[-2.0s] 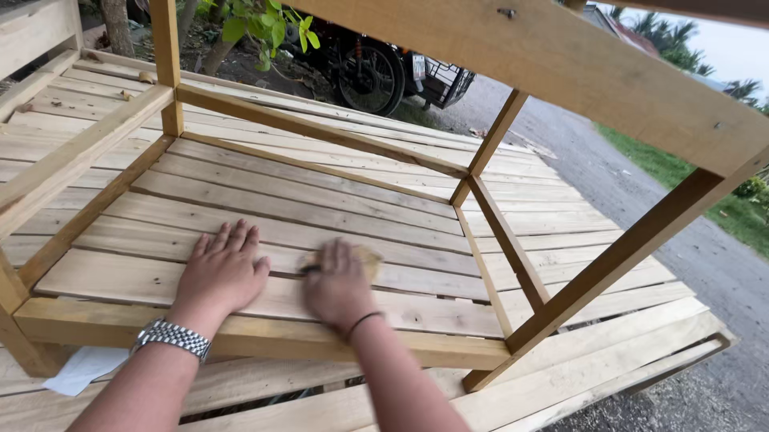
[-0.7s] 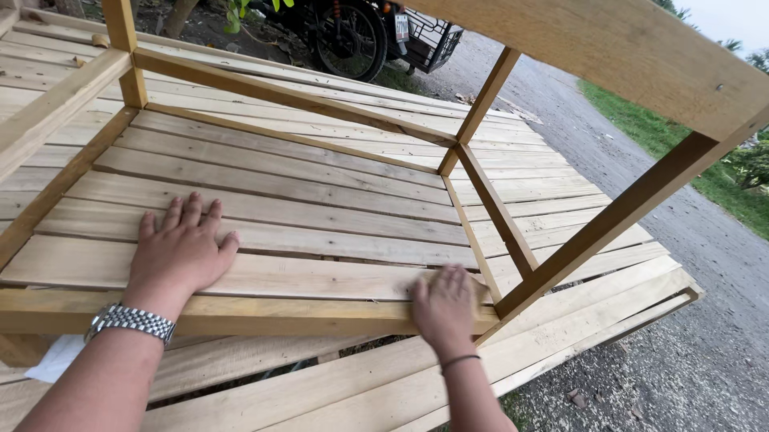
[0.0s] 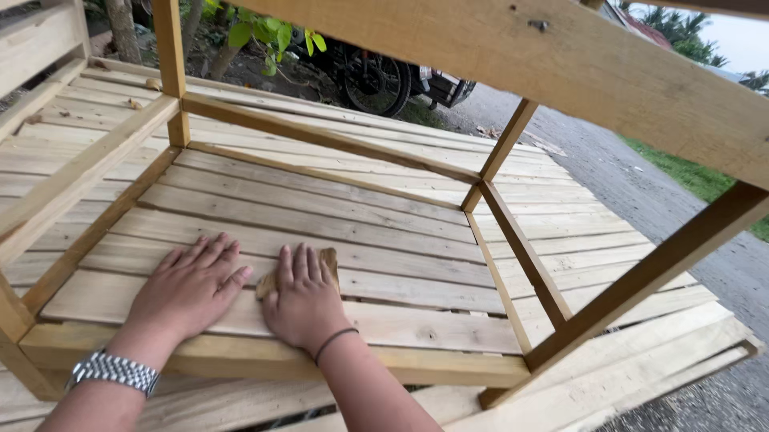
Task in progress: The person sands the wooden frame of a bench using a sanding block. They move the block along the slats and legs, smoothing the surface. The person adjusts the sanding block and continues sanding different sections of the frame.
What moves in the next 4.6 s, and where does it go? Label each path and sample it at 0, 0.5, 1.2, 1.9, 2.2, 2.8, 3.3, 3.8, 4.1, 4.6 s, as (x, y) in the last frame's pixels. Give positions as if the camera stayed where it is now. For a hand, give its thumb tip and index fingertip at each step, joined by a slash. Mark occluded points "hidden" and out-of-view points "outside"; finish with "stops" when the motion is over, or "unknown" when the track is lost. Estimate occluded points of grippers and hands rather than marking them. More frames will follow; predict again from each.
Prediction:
folded tan and dark grey sandpaper: (300, 275) (364, 259) (299, 232) (396, 240) (332, 237) (223, 272) (319, 319) (321, 318) (335, 320) (338, 322)
left hand: (249, 276)/(237, 241) (253, 275)/(234, 239) (253, 273)/(231, 237) (256, 268)/(229, 234) (252, 251)/(227, 220) (2, 268)/(9, 245) (5, 228)/(58, 255) (15, 218)/(58, 253) (31, 239)/(66, 272) (55, 277)/(86, 295)
right hand: (289, 290)/(306, 249) (338, 256)/(359, 228) (281, 242)/(292, 206) (366, 241)/(384, 226) (309, 240)/(329, 221) (202, 290)/(210, 246) (295, 350)/(311, 300) (296, 347)/(310, 300) (321, 341)/(324, 302) (328, 322)/(330, 293)

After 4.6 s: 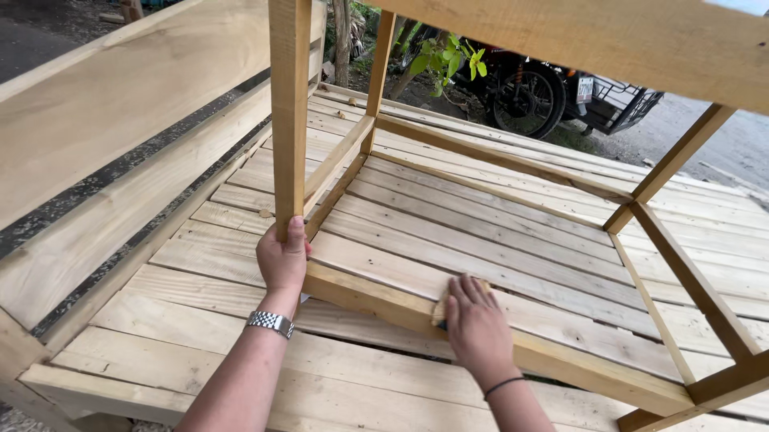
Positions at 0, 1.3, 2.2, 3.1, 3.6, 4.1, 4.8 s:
folded tan and dark grey sandpaper: (460, 302) (364, 272) (354, 300) (343, 302) (363, 302) (432, 326) (420, 324)
left hand: (302, 208)/(307, 228) (278, 234)/(308, 241) (281, 233)/(298, 234) (278, 234)/(299, 235) (271, 249)/(287, 248) (307, 273)/(287, 260) (402, 309)/(422, 319)
right hand: (452, 298)/(456, 277) (336, 293)/(343, 253) (359, 331)/(337, 302) (335, 337)/(316, 300) (372, 348)/(362, 314) (435, 368)/(413, 332) (426, 359)/(411, 328)

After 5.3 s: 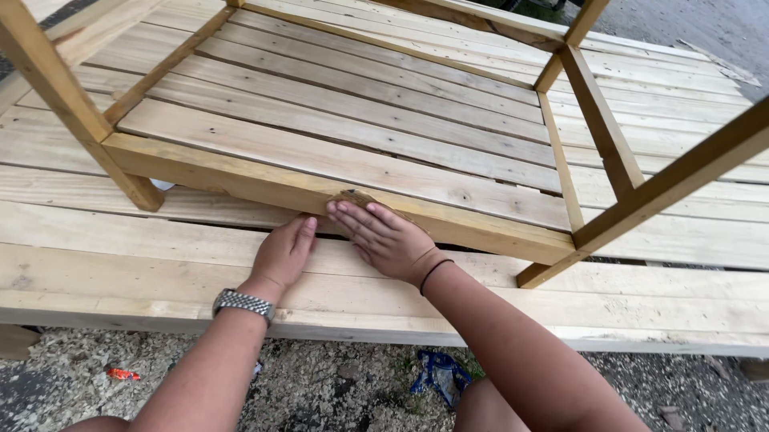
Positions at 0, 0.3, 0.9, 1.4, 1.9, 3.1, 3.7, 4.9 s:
folded tan and dark grey sandpaper: (361, 206) (495, 248) (513, 244) (516, 238) (546, 248) (520, 276) (509, 269) (501, 268)
left hand: (321, 212)/(319, 236) (338, 233)/(331, 237) (335, 233)/(327, 232) (333, 236)/(326, 238) (331, 236)/(324, 239) (503, 280)/(494, 275) (494, 265)/(481, 265) (421, 243)/(446, 179)
right hand: (358, 247)/(340, 214) (484, 279)/(468, 253) (469, 272)/(466, 236) (453, 249)/(488, 212) (487, 251)/(533, 222) (533, 289)/(564, 284) (515, 284)/(522, 288) (528, 251)/(522, 252)

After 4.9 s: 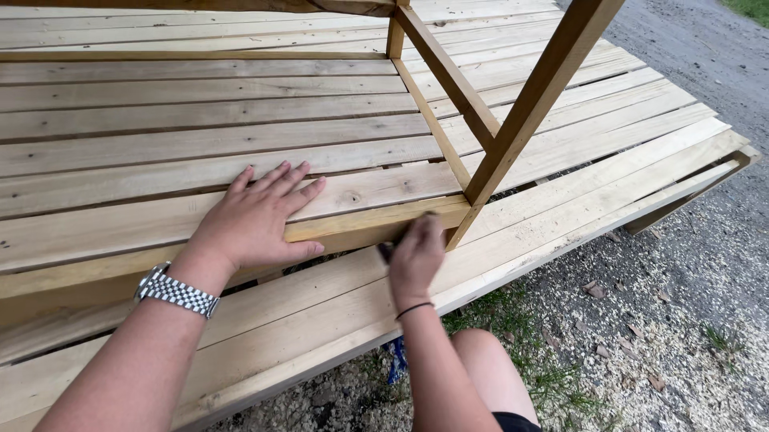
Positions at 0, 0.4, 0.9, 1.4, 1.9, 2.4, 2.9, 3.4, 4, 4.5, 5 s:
folded tan and dark grey sandpaper: (408, 238) (447, 232) (478, 220) (508, 170) (491, 188) (464, 195) (475, 164) (464, 186) (496, 144) (471, 191) (478, 163)
right hand: (424, 214)/(421, 216) (464, 206)/(456, 207) (520, 184)/(508, 184) (534, 171)/(520, 173) (522, 173)/(524, 183) (476, 204)/(471, 172) (485, 193)/(481, 162) (495, 196)/(477, 159) (509, 176)/(490, 143) (496, 193)/(477, 164) (486, 194)/(482, 168)

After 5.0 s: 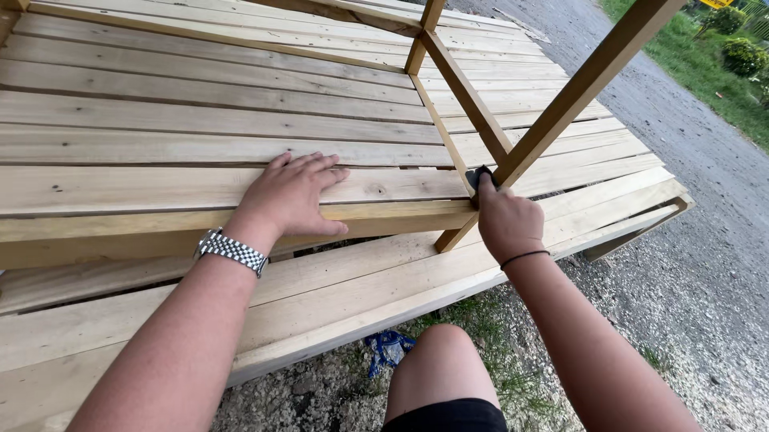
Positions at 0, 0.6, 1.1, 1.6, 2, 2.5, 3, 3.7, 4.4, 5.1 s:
folded tan and dark grey sandpaper: (479, 180) (474, 195) (518, 164) (480, 212) (472, 211) (428, 180) (424, 184) (404, 168) (196, 211) (354, 216)
left hand: (348, 232)/(346, 170) (342, 230)/(343, 168) (344, 233)/(345, 171) (345, 238)/(344, 176) (344, 237)/(344, 176) (353, 206)/(343, 175) (345, 174)/(342, 167) (171, 147)/(160, 119) (137, 140)/(152, 116) (150, 150)/(159, 132)
right hand: (483, 208)/(481, 185) (498, 203)/(481, 174) (501, 190)/(507, 155) (497, 194)/(503, 180) (492, 195)/(482, 188) (429, 204)/(433, 170) (416, 200)/(428, 171) (384, 175)/(409, 146) (179, 255)/(215, 198) (325, 247)/(352, 201)

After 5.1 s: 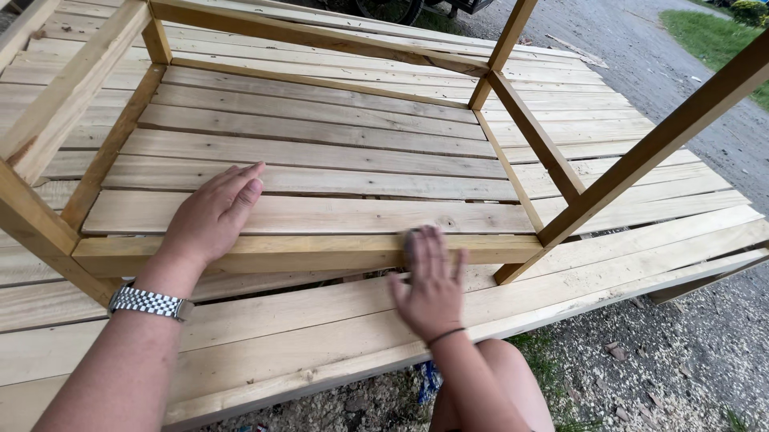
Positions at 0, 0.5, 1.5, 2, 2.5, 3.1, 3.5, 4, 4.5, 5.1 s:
folded tan and dark grey sandpaper: (421, 246) (292, 240) (286, 249) (231, 253) (267, 240) (180, 231) (139, 233) (135, 232) (195, 233) (166, 232)
left hand: (261, 184)/(262, 166) (252, 184)/(262, 168) (290, 254)/(279, 225) (196, 217)/(197, 194) (298, 256)/(272, 215) (238, 238)/(177, 213) (178, 230)/(140, 251) (152, 223)/(129, 257) (176, 228)/(174, 260) (180, 218)/(174, 258)
right hand: (392, 273)/(420, 232) (298, 262)/(297, 226) (296, 270)/(294, 256) (351, 219)/(358, 196) (343, 207)/(346, 186) (335, 209)/(336, 196) (337, 208)/(339, 197) (333, 220)/(329, 190) (339, 210)/(332, 186) (412, 197)/(413, 166)

